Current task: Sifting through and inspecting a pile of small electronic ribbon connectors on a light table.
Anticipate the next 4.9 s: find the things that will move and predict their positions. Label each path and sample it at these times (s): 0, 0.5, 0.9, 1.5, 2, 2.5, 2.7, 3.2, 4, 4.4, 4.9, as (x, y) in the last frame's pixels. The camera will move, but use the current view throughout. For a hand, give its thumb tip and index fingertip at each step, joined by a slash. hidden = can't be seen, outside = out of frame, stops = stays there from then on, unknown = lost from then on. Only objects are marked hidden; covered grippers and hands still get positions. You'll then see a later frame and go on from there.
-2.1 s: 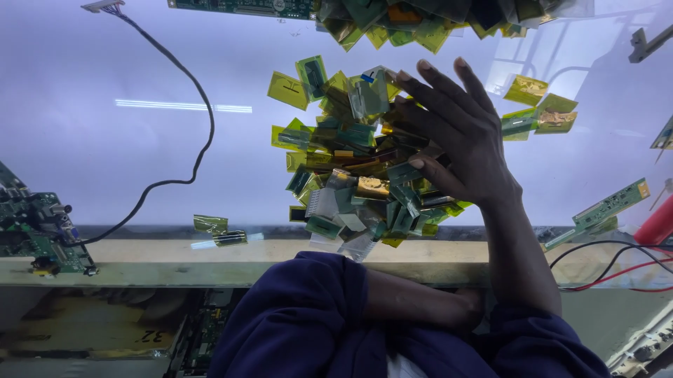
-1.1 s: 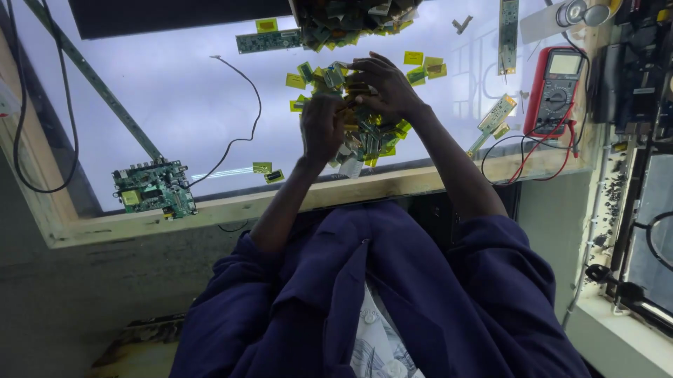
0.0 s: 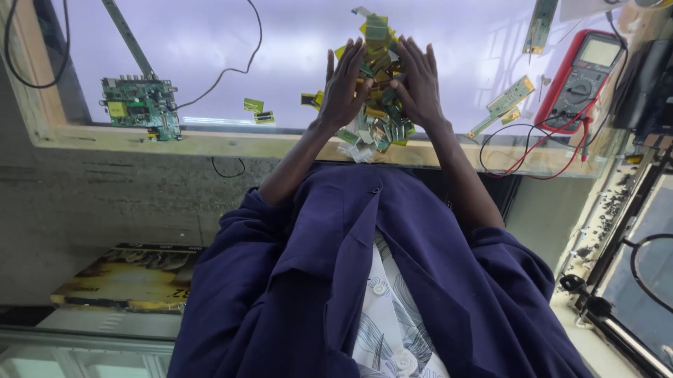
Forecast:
pile of small ribbon connectors: (376, 94) (377, 113) (376, 107) (373, 100) stops
left hand: (370, 79)/(365, 46) (378, 82)/(380, 53) (346, 60)/(340, 30) (336, 51)/(339, 22) (336, 71)/(341, 45) (335, 86)/(341, 69) (334, 83)/(341, 61) (336, 76)/(341, 46) (325, 90)/(331, 67) (332, 88)/(338, 61) (341, 84)/(347, 61)
right hand: (390, 83)/(396, 43) (383, 88)/(381, 49) (344, 44)/(342, 19) (354, 69)/(352, 52) (363, 60)/(360, 47) (358, 37)/(364, 6) (354, 63)/(357, 42) (369, 62)/(370, 50) (350, 76)/(346, 60) (350, 77)/(346, 61) (357, 74)/(356, 59)

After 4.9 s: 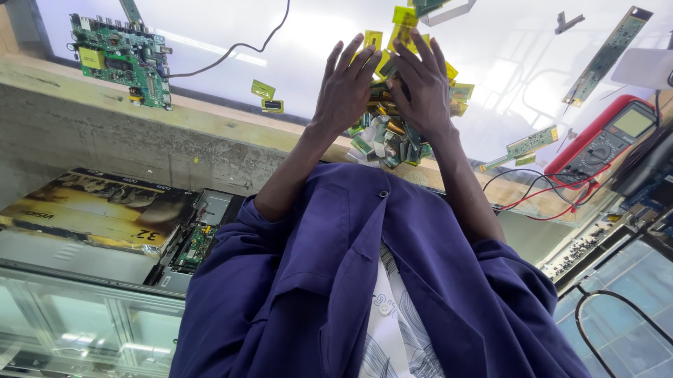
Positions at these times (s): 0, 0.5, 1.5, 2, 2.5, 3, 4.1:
left hand: (366, 75)/(380, 52) (370, 74)/(380, 59) (371, 75)/(391, 50) (375, 65)/(396, 38) (375, 67)/(394, 43) (374, 67)/(393, 43) (365, 74)/(383, 51)
right hand: (389, 78)/(391, 56) (396, 73)/(396, 53) (399, 65)/(399, 49) (393, 73)/(393, 52) (399, 67)/(401, 47) (402, 66)/(404, 46) (442, 77)/(430, 60)

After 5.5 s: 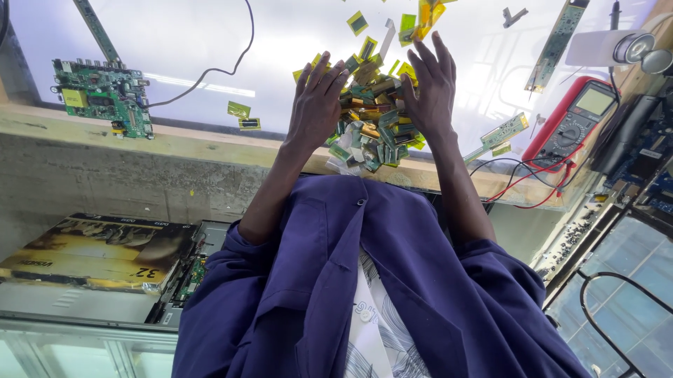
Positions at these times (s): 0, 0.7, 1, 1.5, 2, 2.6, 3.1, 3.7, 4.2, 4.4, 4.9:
pile of small ribbon connectors: (370, 111) (374, 119) (373, 114) (370, 111) (374, 126) (373, 149) (373, 149) (373, 149) (375, 116) (375, 110) (375, 110)
yellow-green ribbon connector: (407, 28) (407, 28) (407, 28) (401, 34) (404, 95) (401, 138) (398, 147) (396, 148) hidden hidden hidden
long orange ribbon connector: (429, 21) (440, 39) (440, 39) (440, 39) (440, 39) (440, 39) (440, 39) (440, 39) (440, 39) (442, 31) hidden
left hand: (334, 94)/(347, 74) (342, 108)/(354, 90) (344, 105)/(356, 86) (343, 98)/(354, 81) (359, 112)/(375, 99) (376, 150)/(382, 148) (375, 157)/(379, 158) (374, 159)/(375, 163) (352, 107)/(349, 101) (348, 102)/(346, 94) (353, 109)/(357, 100)
right hand: (402, 72)/(409, 52) (412, 87)/(417, 71) (402, 75)/(400, 63) (390, 73)/(399, 50) (437, 133)/(418, 105) (436, 175)/(417, 147) (440, 176)/(422, 156) (438, 174)/(422, 161) (424, 97)/(423, 84) (416, 64)/(430, 35) (415, 45)/(427, 16)

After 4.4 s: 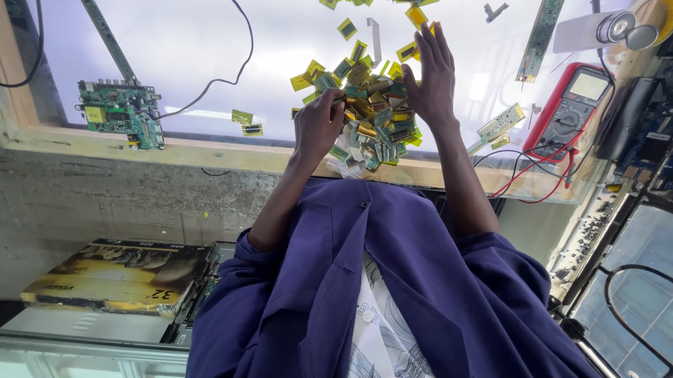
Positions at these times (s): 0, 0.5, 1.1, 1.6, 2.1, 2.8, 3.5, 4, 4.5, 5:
green film connector: hidden hidden (408, 29) (409, 35) (401, 83) (401, 98) (412, 93) (441, 91) (443, 97) (443, 99)
olive and amber film connector: hidden hidden hidden hidden (399, 84) (367, 83) (367, 84) (368, 86) stops
left hand: (342, 103)/(341, 96) (347, 109)/(351, 100) (347, 114)/(351, 107) (347, 115)/(351, 110) (379, 96)/(382, 87) (363, 92)/(366, 102) (369, 96)/(370, 106) (367, 98)/(369, 109) (369, 100)/(371, 111) (373, 101)/(374, 111)
right hand: (405, 62)/(415, 35) (403, 45)/(411, 18) (398, 76)/(407, 50) (396, 69)/(404, 47) (411, 90)/(417, 81) (414, 102)/(418, 95) (427, 97)/(424, 99) (430, 107)/(429, 106) (432, 111)/(432, 113) (432, 111)/(432, 113)

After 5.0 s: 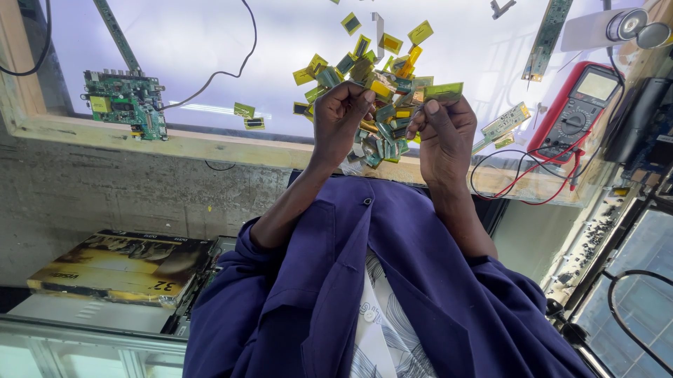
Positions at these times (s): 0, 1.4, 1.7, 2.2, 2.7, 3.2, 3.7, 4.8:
pile of small ribbon connectors: (374, 107) (370, 103) (372, 104) (374, 103) (373, 101) (374, 101) (375, 102) (388, 104)
left hand: (372, 93)/(374, 104) (355, 90)/(357, 76) (367, 76)/(373, 42) (375, 83)/(375, 54) (364, 76)/(379, 47) (368, 77)/(381, 51) (374, 83)/(384, 56) (357, 82)/(373, 55)
right hand: (432, 105)/(433, 107) (382, 59)/(394, 31) (382, 76)/(392, 46) (386, 69)/(393, 47) (376, 84)/(376, 66) (383, 75)/(388, 53) (397, 74)/(400, 54) outside

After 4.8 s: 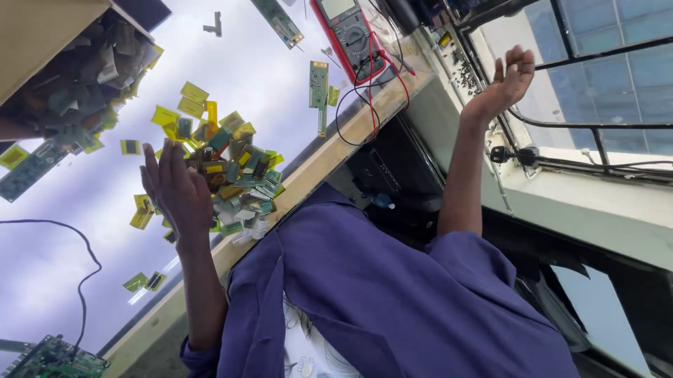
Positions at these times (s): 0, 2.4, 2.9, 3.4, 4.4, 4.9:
left hand: (187, 172)/(179, 144) (199, 156)/(190, 135) (189, 167)/(180, 148) (175, 157)/(161, 132) (153, 151)/(129, 125) (162, 165)/(152, 147)

